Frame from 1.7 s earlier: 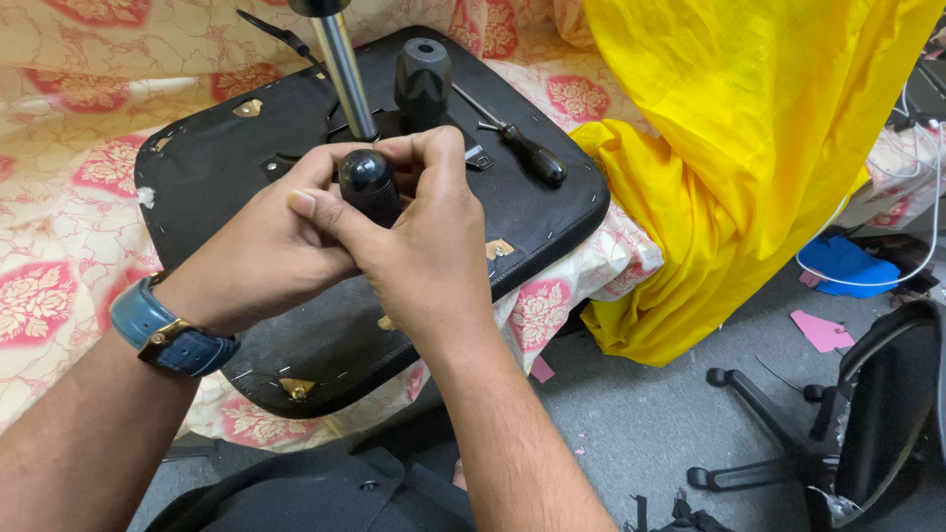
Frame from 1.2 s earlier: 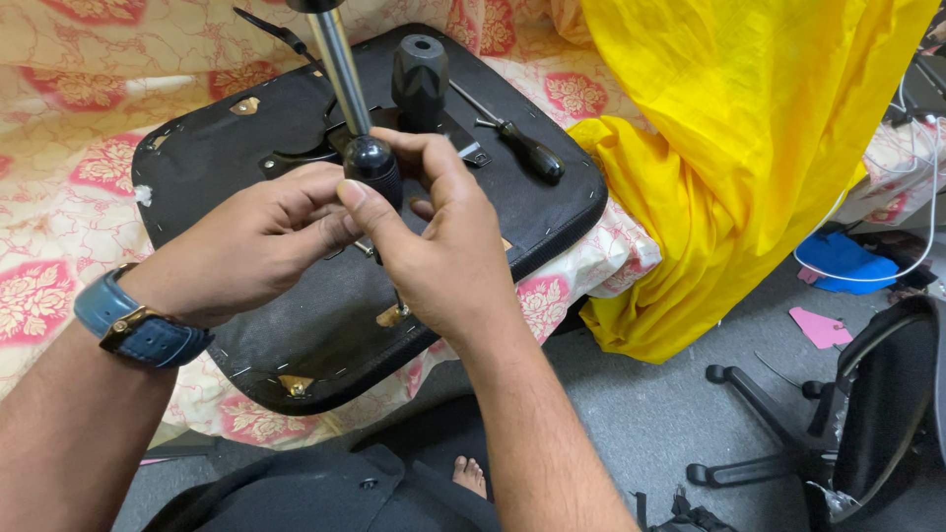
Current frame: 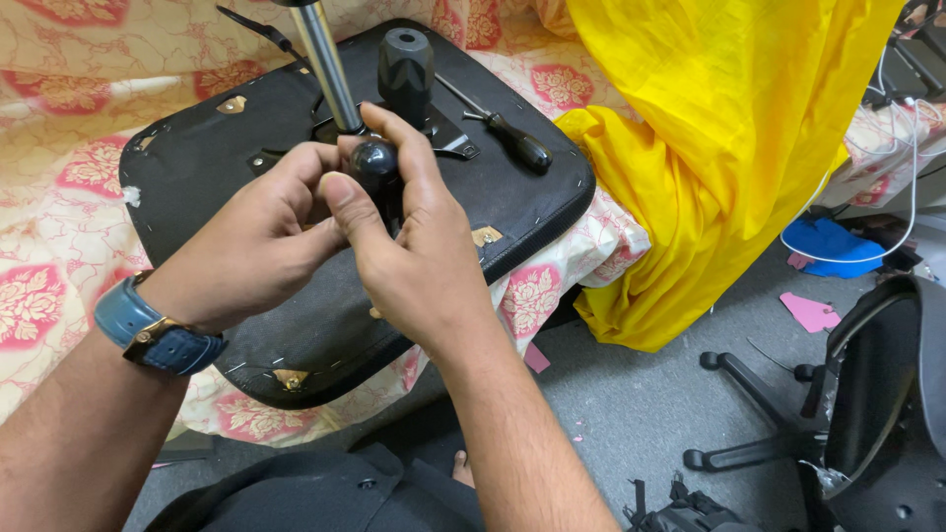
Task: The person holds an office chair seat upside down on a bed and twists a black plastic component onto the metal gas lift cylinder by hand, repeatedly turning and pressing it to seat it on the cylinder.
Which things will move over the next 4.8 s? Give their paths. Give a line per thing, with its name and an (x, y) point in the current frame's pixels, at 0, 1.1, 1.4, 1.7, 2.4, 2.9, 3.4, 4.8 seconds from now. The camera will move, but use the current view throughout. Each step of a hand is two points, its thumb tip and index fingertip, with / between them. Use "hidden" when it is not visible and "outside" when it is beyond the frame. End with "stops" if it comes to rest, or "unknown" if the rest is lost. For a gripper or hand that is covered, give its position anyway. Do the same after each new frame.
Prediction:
screwdriver with glossy black handle: (380, 179) (359, 184) (371, 173) (371, 186) (365, 187) (374, 171) (361, 185) (388, 181)
left hand: (356, 214)/(369, 176) (343, 232)/(361, 194) (350, 205)/(368, 176) (364, 247)/(371, 191) (364, 254)/(369, 203) (351, 217)/(370, 182) (365, 225)/(357, 188) (374, 221)/(377, 165)
right hand: (329, 185)/(369, 114) (285, 192)/(370, 148) (332, 178)/(355, 115) (313, 198)/(393, 159) (305, 202)/(386, 166) (351, 189)/(361, 132) (317, 203)/(358, 140) (339, 184)/(379, 123)

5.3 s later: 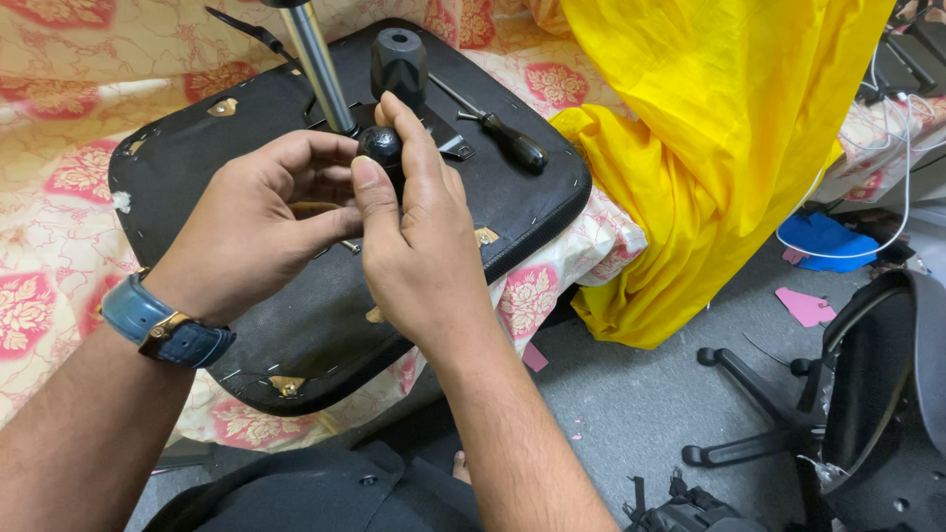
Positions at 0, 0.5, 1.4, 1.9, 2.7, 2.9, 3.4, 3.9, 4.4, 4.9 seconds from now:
screwdriver with glossy black handle: (384, 160) (380, 183) (371, 182) (370, 189) (367, 188) (375, 182) (376, 194) (378, 177) (353, 166) (342, 181)
left hand: (364, 210)/(364, 155) (359, 228)/(368, 194) (355, 219)/(386, 193) (355, 236)/(363, 204) (352, 239)/(380, 196) (365, 213)/(384, 166) (366, 255)/(373, 202) (361, 217)/(370, 171) (361, 210)/(379, 175) (360, 223)/(366, 171)
right hand: (363, 161)/(391, 99) (312, 183)/(400, 153) (328, 187)/(348, 108) (304, 203)/(393, 167) (294, 205)/(389, 155) (332, 194)/(368, 120) (303, 204)/(395, 161) (346, 192)/(360, 134) (343, 179)/(351, 122) (311, 198)/(358, 158)

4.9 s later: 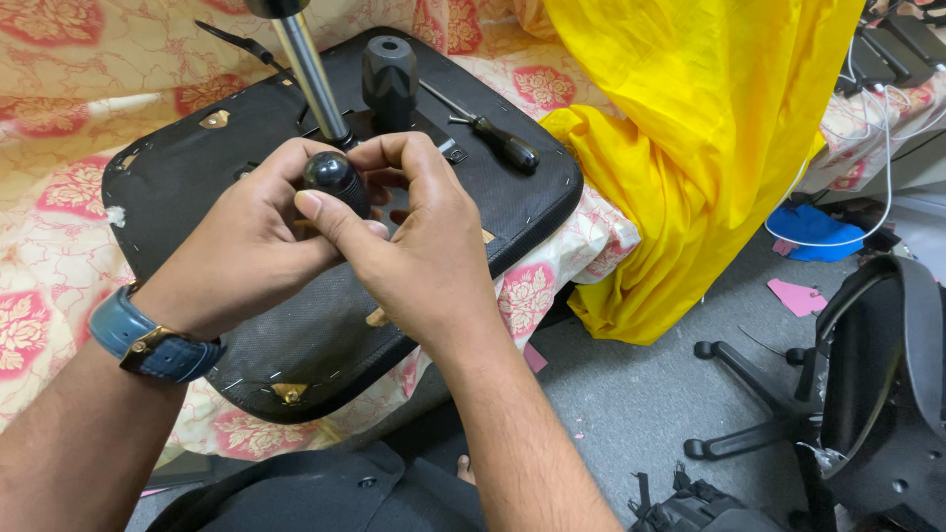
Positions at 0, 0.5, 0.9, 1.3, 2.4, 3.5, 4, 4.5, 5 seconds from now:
screwdriver with glossy black handle: (338, 186) (380, 192) (374, 180) (363, 188) (353, 200) (364, 193) (358, 195) (351, 183) (341, 181)
left hand: (357, 228)/(361, 176) (365, 223)/(369, 162) (347, 211)/(368, 193) (356, 220)/(353, 174) (360, 264)/(375, 241) (346, 236)/(354, 195) (353, 255)/(373, 212) (333, 219)/(344, 184) (336, 222)/(331, 184)
right hand: (309, 204)/(354, 164) (325, 190)/(382, 159) (347, 194)/(365, 143) (306, 190)/(352, 156) (300, 214)/(336, 158) (292, 204)/(381, 166) (308, 206)/(363, 171) (338, 195)/(336, 131) (316, 195)/(333, 115)

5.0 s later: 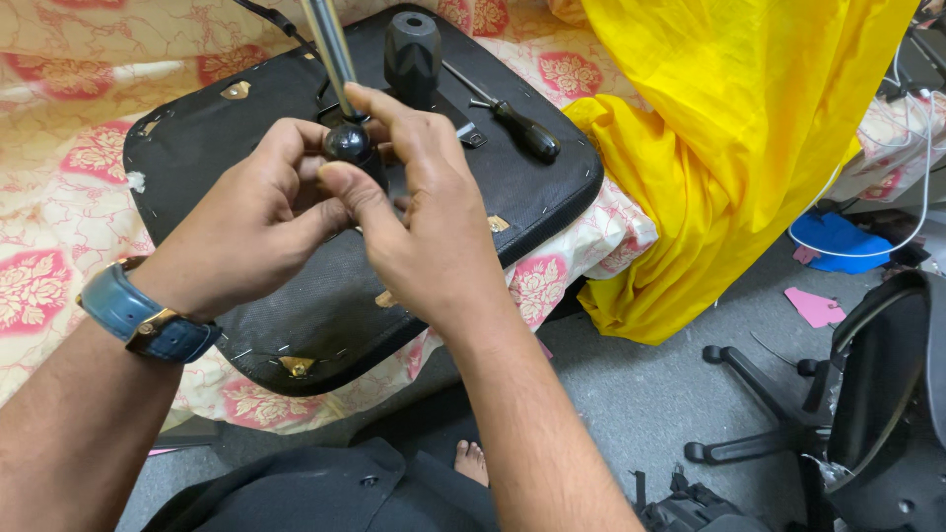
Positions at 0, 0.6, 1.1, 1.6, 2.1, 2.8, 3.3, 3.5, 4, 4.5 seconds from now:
screwdriver with glossy black handle: (358, 158) (365, 167) (362, 177) (369, 159) (368, 152) (390, 171) (378, 179) (373, 181) (389, 177) (383, 191)
left hand: (350, 200)/(348, 161) (365, 211)/(376, 174) (359, 228)/(367, 198) (349, 201)/(364, 205) (359, 193)/(366, 148) (362, 206)/(379, 193) (374, 229)/(374, 167) (362, 221)/(375, 162) (364, 208)/(359, 156) (368, 233)/(389, 193)
right hand: (331, 171)/(354, 89) (320, 182)/(352, 98) (309, 190)/(384, 150) (360, 178)/(369, 123) (344, 165)/(357, 104) (337, 169)/(386, 128) (349, 199)/(361, 135) (308, 199)/(396, 156) (366, 195)/(353, 122) (305, 206)/(403, 168)

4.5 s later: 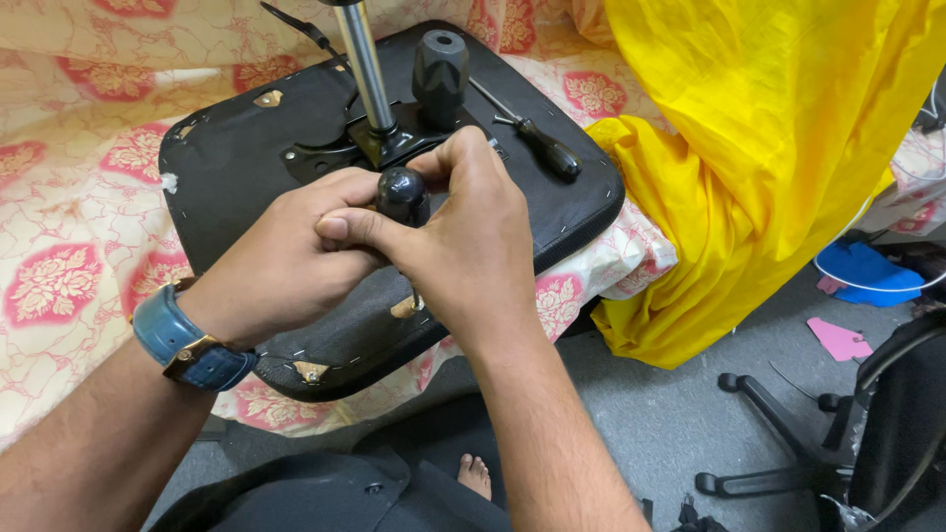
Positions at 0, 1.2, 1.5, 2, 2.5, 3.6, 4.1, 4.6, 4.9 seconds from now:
screwdriver with glossy black handle: (405, 204) (393, 185) (384, 187) (400, 185) (391, 185) (566, 156) (572, 149) (561, 147) (557, 145)
left hand: (387, 245)/(410, 205) (375, 224)/(380, 228) (385, 232)/(365, 224) (378, 227)/(399, 227) (385, 219)/(399, 217) (454, 303)/(449, 246) (472, 315)/(467, 262) stops
right hand: (328, 216)/(426, 182) (367, 200)/(393, 148) (336, 214)/(407, 147) (358, 189)/(420, 157) (380, 208)/(380, 140) (548, 140)/(603, 93) (544, 139)/(591, 101) (530, 144)/(574, 104) (527, 145)/(568, 101)

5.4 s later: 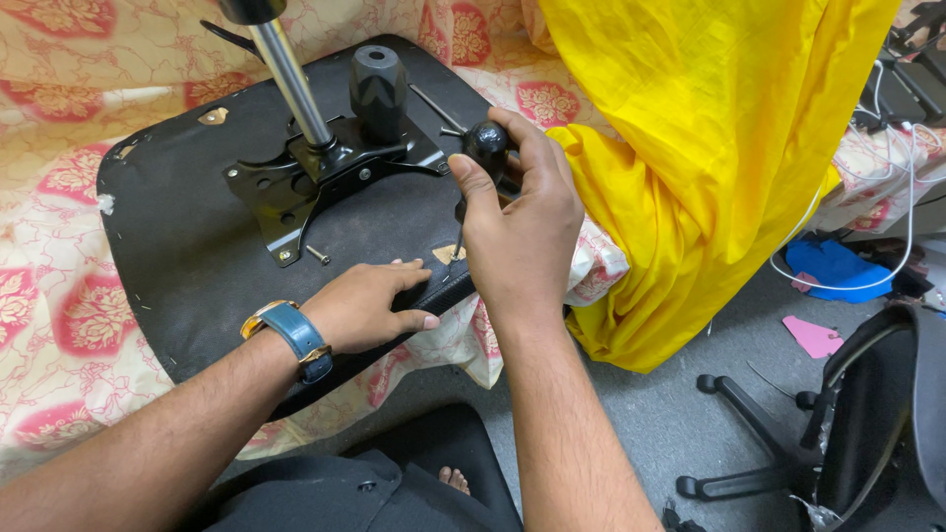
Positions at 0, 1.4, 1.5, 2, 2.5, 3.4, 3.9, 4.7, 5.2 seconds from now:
screwdriver with glossy black handle: (485, 157) (448, 144) (442, 137) (442, 139) (456, 143) (449, 131) (450, 135) (457, 140) (458, 144)
left hand: (432, 326)/(427, 273) (455, 193)/(461, 176) (451, 191)/(450, 168) (445, 191)/(452, 156) (455, 186)/(454, 149) (452, 173)/(459, 141) (451, 187)/(456, 152) (442, 191)/(454, 165) (443, 185)/(443, 152)
right hand: (456, 160)/(492, 112) (439, 165)/(435, 100) (442, 156)/(428, 90) (430, 159)/(423, 93) (434, 155)/(435, 104) (434, 146)/(453, 90) (433, 148)/(445, 93) (435, 147)/(455, 93) (431, 163)/(452, 108)

